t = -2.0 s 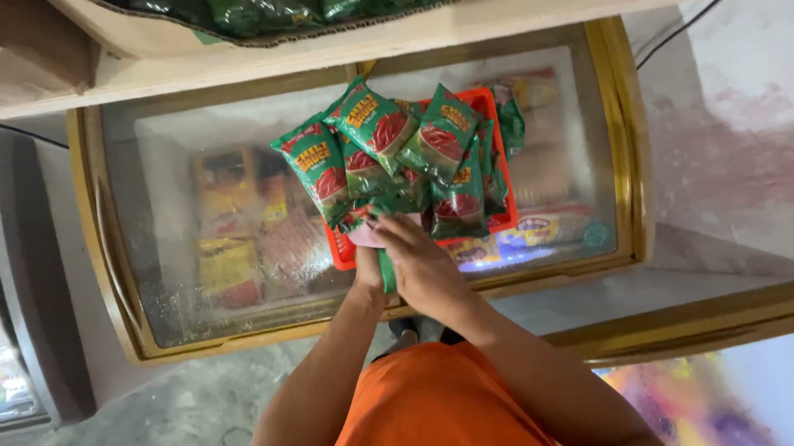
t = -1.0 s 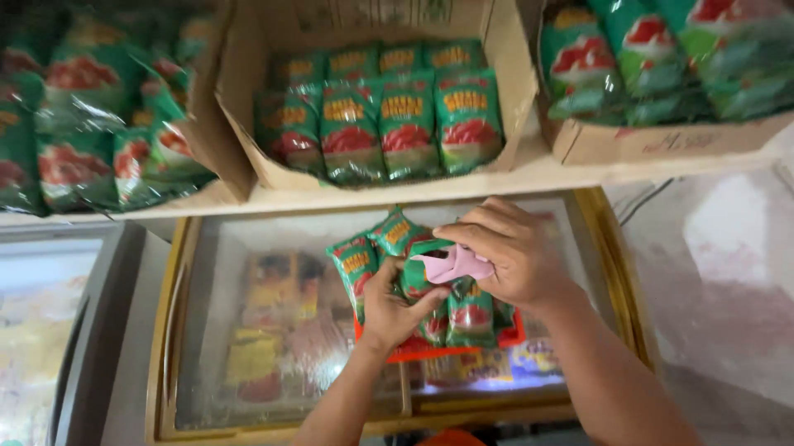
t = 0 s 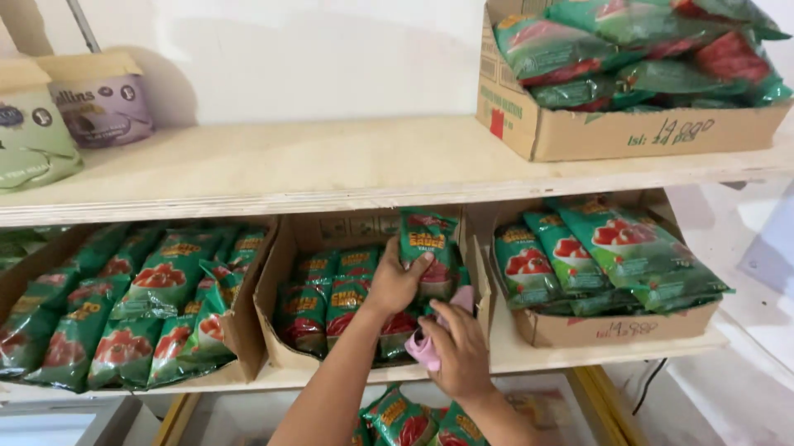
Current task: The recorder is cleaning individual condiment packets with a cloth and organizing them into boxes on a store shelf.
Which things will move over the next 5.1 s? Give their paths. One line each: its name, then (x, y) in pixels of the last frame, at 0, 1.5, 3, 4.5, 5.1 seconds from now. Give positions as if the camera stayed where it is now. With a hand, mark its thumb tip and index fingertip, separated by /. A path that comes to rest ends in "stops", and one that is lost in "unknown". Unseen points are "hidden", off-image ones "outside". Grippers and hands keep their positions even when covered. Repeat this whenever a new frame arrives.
pink cloth: (426, 349) (442, 417) outside outside outside
green chili sauce packet: (462, 430) hidden outside outside outside
left hand: (429, 255)/(412, 235) (458, 280)/(461, 268) outside outside (401, 444)/outside
right hand: (424, 348)/(425, 319) (431, 435)/(433, 407) outside outside/(466, 443) outside

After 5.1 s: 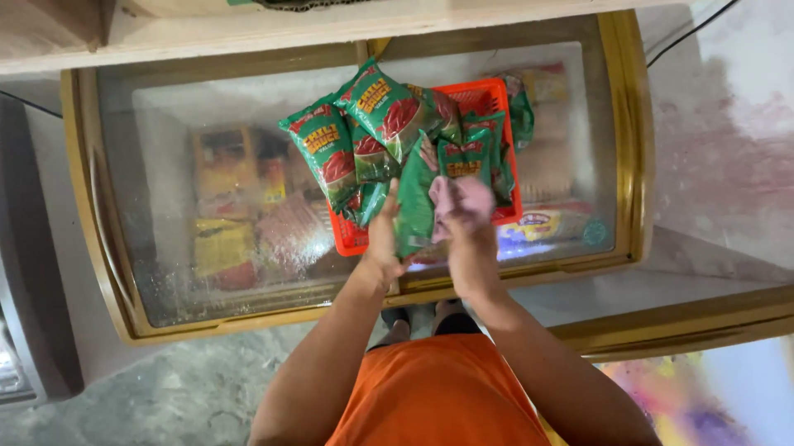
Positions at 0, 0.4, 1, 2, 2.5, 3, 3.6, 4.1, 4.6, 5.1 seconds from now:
pink cloth: (462, 202) (478, 220) (515, 152) (409, 68) (416, 83) (433, 97) (453, 182) (430, 191) (443, 183) (389, 258)
green chili sauce packet: (416, 198) (430, 189) (421, 17) outside outside outside outside stops
green chili sauce packet: (465, 164) (465, 164) (465, 164) (465, 164) (465, 164) (465, 164) (465, 164) (465, 164) (415, 209) (384, 237)
left hand: (393, 182)/(427, 195) (408, 177)/(387, 141) outside outside outside outside (428, 197)/(436, 183) (415, 223)/(408, 198) (370, 192)/(419, 180) (379, 199)/(419, 214)
right hand: (447, 219)/(440, 206) (441, 217)/(452, 196) (496, 135)/(488, 127) (410, 92)/(428, 48) (406, 107)/(433, 55) (429, 96)/(444, 73) (453, 189)/(462, 159) (441, 216)/(448, 169) (436, 195)/(448, 168) (398, 254)/(391, 236)

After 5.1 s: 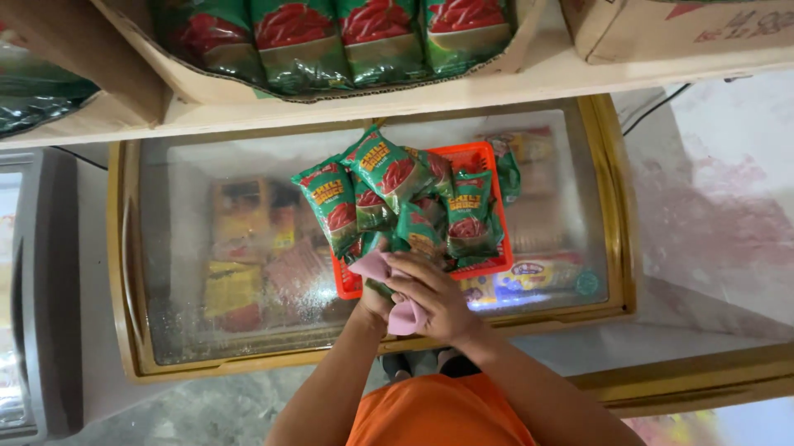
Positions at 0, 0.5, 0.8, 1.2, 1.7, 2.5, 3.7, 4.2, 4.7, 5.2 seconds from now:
pink cloth: (391, 295) (411, 230) (422, 284) (446, 253) (424, 252) (474, 240) (403, 121) (401, 129) (430, 172) (458, 190)
green chili sauce packet: (387, 275) (399, 258) (408, 254) (416, 262) (428, 292) (434, 237) outside outside outside outside
left hand: (382, 237)/(420, 252) (383, 237)/(420, 231) (396, 248)/(415, 244) (405, 239)/(430, 240) (417, 259)/(428, 255) (411, 228)/(380, 200) outside outside outside (459, 228)/(467, 216)
right hand: (399, 291)/(393, 273) (418, 274)/(410, 248) (437, 268)/(431, 262) (433, 258)/(434, 227) (432, 252)/(427, 222) (445, 234)/(446, 217) (402, 111)/(416, 38) (401, 129)/(410, 61) (436, 152)/(431, 132) (447, 206)/(458, 176)

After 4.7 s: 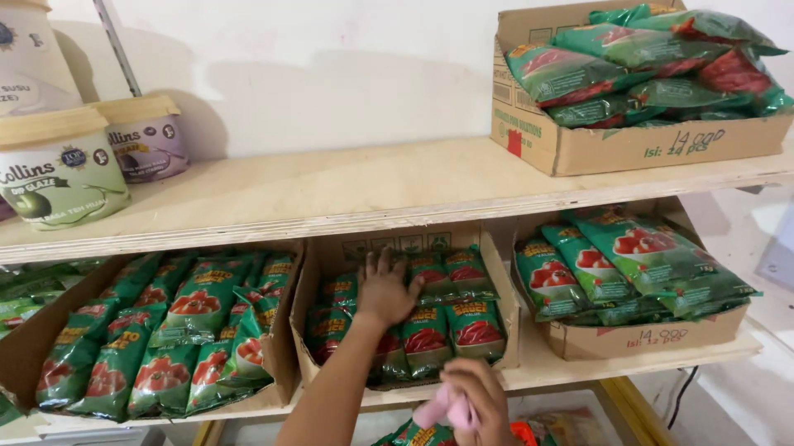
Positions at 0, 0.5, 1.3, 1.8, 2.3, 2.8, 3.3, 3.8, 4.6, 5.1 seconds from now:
pink cloth: (447, 408) (479, 435) outside outside outside (467, 445) (464, 443) outside outside outside
green chili sauce packet: (519, 417) (519, 417) (519, 417) (519, 417) (483, 427) outside outside outside outside outside
left hand: (418, 280)/(406, 258) outside outside outside (471, 421)/(493, 432) outside outside outside outside outside
right hand: (450, 393)/(444, 378) outside/(476, 421) outside/(526, 440) outside/(526, 438) outside outside/(482, 435) outside/(468, 440) outside outside outside

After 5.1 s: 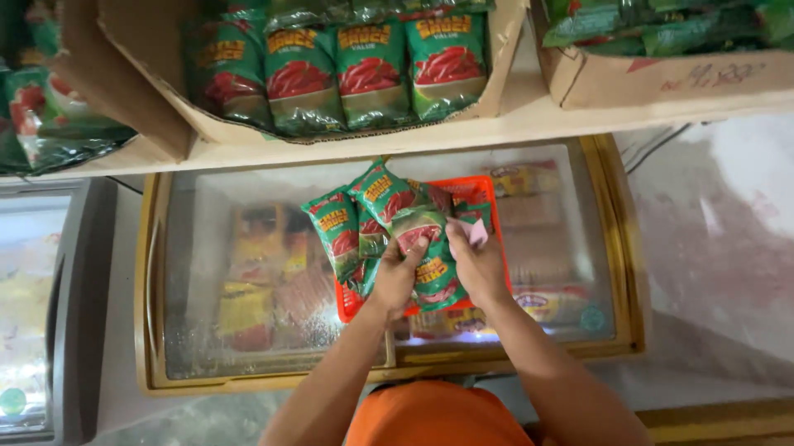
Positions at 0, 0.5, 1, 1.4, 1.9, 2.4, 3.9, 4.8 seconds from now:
pink cloth: (476, 233) (464, 236) (432, 289) (440, 254) (431, 222) (351, 104) (357, 132) hidden
green chili sauce packet: (428, 256) (407, 286) (392, 252) (426, 282) (354, 207) (272, 15) (258, 24) (250, 9)
left hand: (423, 239)/(425, 231) (427, 267)/(408, 233) (380, 237)/(393, 229) (413, 246)/(421, 250) (342, 187)/(356, 172) outside outside (385, 235)/(379, 222)
right hand: (452, 227)/(444, 223) (433, 258)/(436, 255) (416, 272)/(422, 270) (427, 252)/(425, 245) (425, 206)/(422, 197) (348, 103)/(351, 91) (350, 137)/(353, 118) (410, 255)/(399, 222)

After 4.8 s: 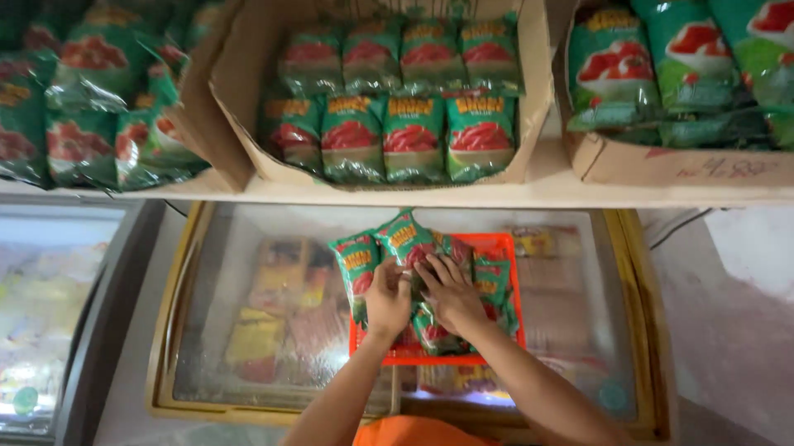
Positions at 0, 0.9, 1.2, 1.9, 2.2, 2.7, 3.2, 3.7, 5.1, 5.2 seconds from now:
pink cloth: hidden (456, 273) (449, 278) (433, 288) (424, 294) (420, 320) (440, 311) hidden (472, 217) (470, 216)
green chili sauce packet: (409, 245) (438, 316) (431, 304) (444, 315) (432, 329) (425, 299) (412, 284) (430, 290) (482, 72) (488, 70)
left hand: (406, 277)/(401, 264) (426, 308)/(441, 297) (411, 299)/(431, 298) (439, 292)/(432, 284) (421, 311)/(447, 315) (402, 277)/(446, 285) (381, 282)/(408, 267) (413, 276)/(428, 275) (498, 48)/(483, 38) (498, 52)/(476, 22)
right hand: (429, 299)/(421, 266) (446, 277)/(439, 265) (419, 322)/(412, 302) (461, 297)/(457, 299) (422, 305)/(418, 295) (429, 324)/(424, 318) (419, 317)/(430, 297) (449, 315)/(450, 284) (460, 206)/(470, 181) (459, 207)/(468, 182)

